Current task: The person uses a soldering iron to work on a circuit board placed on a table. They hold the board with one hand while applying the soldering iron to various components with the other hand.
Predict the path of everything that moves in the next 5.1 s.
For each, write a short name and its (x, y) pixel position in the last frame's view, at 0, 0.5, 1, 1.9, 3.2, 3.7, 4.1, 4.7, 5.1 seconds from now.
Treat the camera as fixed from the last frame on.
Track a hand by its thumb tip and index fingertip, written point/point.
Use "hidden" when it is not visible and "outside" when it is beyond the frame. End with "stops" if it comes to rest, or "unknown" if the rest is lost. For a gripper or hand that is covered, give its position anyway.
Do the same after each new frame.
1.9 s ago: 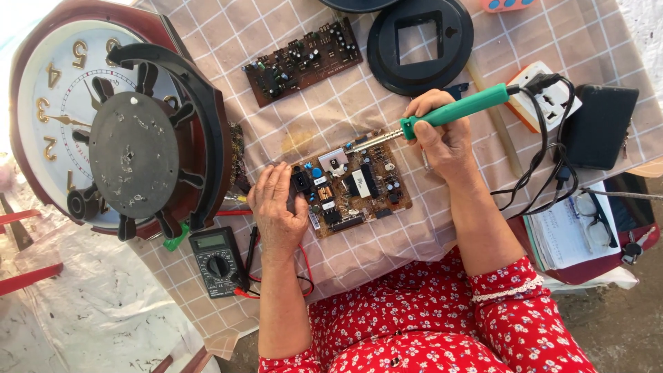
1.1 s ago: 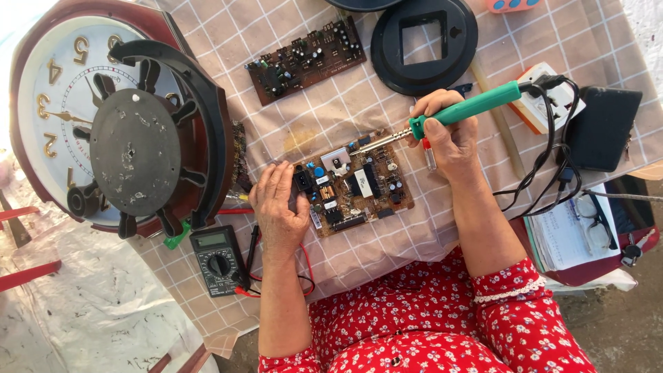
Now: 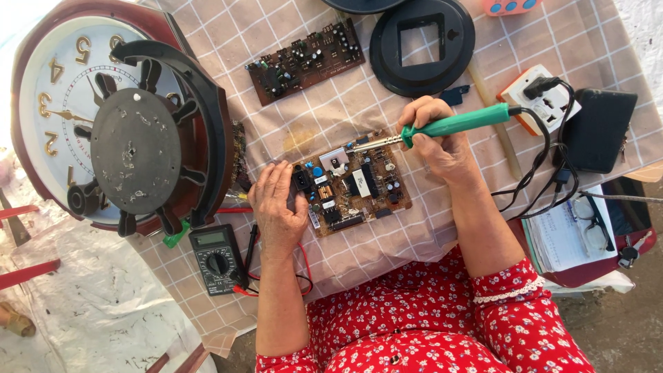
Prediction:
green-handled soldering iron: (440, 127) (439, 126) (479, 109) (465, 106) (476, 104) (500, 105) (485, 107) (482, 111) (482, 117)
right hand: (416, 133)/(420, 126) (413, 132)/(418, 127) (469, 99)/(466, 106) (450, 103)/(447, 104) (465, 93)/(462, 100) (489, 92)/(486, 101) (475, 94)/(472, 105) (470, 100)/(466, 109) (468, 106)/(466, 114)

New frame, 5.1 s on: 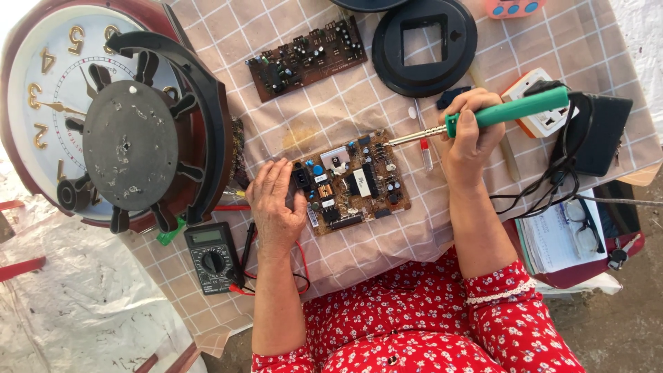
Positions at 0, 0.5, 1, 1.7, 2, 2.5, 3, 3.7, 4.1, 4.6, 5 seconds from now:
green-handled soldering iron: (485, 116) (504, 111) (485, 112) (485, 118) (486, 116) (502, 113) (489, 112) (486, 117) (491, 115) (472, 115) (485, 121)
brown circuit board with silver heatsink: (350, 182) (350, 182) (350, 182) (349, 182) (350, 181) (348, 182) (348, 181) (348, 183) (341, 183) (341, 175) (340, 173)
left hand: (301, 192)/(291, 165) (301, 193)/(291, 165) (301, 193)/(291, 165) (301, 193)/(292, 165) (301, 192)/(291, 165) (299, 187)/(291, 168) (299, 191)/(289, 171) (309, 196)/(289, 175) (300, 198)/(280, 181) (299, 184)/(278, 168) (300, 183)/(279, 167)
right hand: (471, 105)/(469, 113) (494, 99)/(488, 108) (471, 101)/(465, 111) (470, 110)/(467, 116) (472, 108)/(468, 114) (491, 103)/(484, 111) (477, 102)/(473, 110) (473, 108)/(468, 114) (480, 106)/(472, 112) (459, 109)/(454, 111) (472, 116)/(467, 120)

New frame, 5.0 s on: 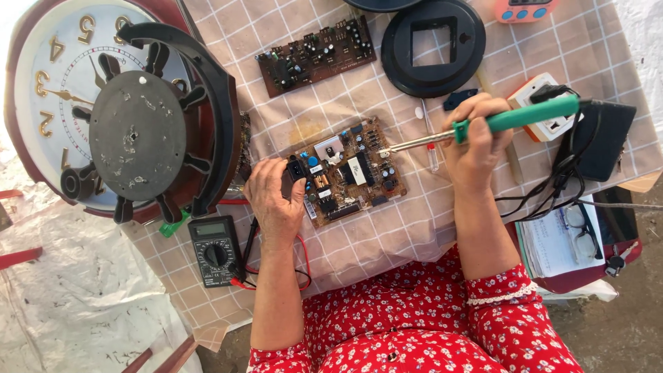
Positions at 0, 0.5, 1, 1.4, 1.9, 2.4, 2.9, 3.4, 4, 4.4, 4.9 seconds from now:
green-handled soldering iron: (493, 123) (461, 155) (448, 177) (457, 145) (456, 137) (457, 137) (498, 122) (492, 118) (492, 118) (498, 121) (497, 123)
right hand: (481, 118)/(474, 122) (437, 154)/(441, 152) (419, 171)/(425, 167) (437, 145)/(437, 145) (435, 136)/(437, 138) (433, 137)/(436, 138) (484, 113)/(481, 121) (478, 107)/(475, 116) (479, 106)/(475, 116) (485, 109)/(480, 119) (485, 113)/(481, 122)

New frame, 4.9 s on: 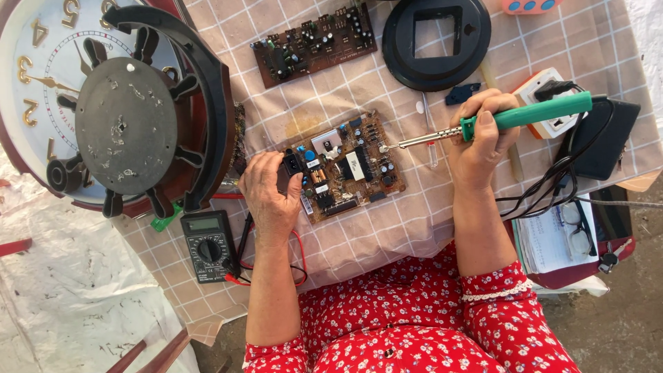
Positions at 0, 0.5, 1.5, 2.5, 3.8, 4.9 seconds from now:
green-handled soldering iron: (501, 120) (501, 120) (462, 127) (463, 130) (461, 127) (440, 171)
right hand: (490, 109)/(485, 119) (487, 110)/(482, 119) (448, 122)/(446, 127) (446, 126)/(446, 130) (445, 127)/(444, 130) (413, 173)/(419, 166)

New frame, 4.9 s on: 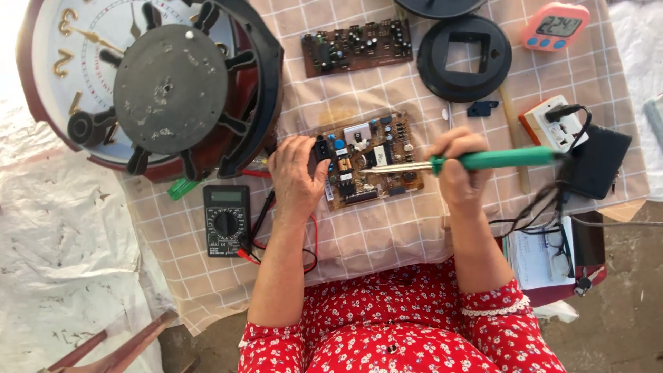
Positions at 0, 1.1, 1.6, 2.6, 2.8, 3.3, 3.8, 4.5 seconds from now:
green-handled soldering iron: (471, 161) (445, 148) (444, 146) (443, 147) (444, 147) (453, 148) (447, 148) (444, 152)
left hand: (330, 160)/(315, 141) (330, 160)/(314, 139) (330, 159)/(314, 138) (326, 159)/(315, 138) (324, 161)/(316, 138) (316, 161)/(315, 137) stops
right hand: (449, 159)/(450, 156) (433, 146)/(438, 140) (434, 143)/(436, 141) (433, 146)/(435, 143) (432, 146)/(436, 142) (446, 145)/(445, 145) (437, 148)/(439, 147) (434, 153)/(436, 149)

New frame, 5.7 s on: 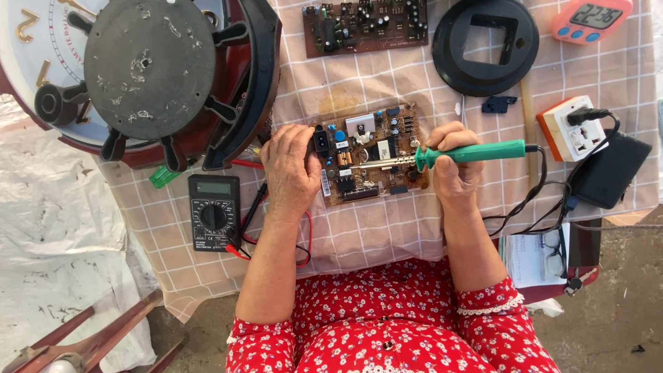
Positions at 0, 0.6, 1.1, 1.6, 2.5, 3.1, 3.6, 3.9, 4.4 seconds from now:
green-handled soldering iron: (453, 155) (452, 157) (452, 158) (456, 157) (442, 163) (442, 163) (444, 162) (445, 163) (504, 152)
right hand: (442, 159)/(442, 151) (438, 159)/(440, 153) (439, 158)/(440, 155) (446, 157)/(446, 154) (429, 165)/(432, 160) (428, 165)/(430, 161) (425, 165)/(429, 161) (428, 164)/(431, 161) (492, 149)/(485, 152)

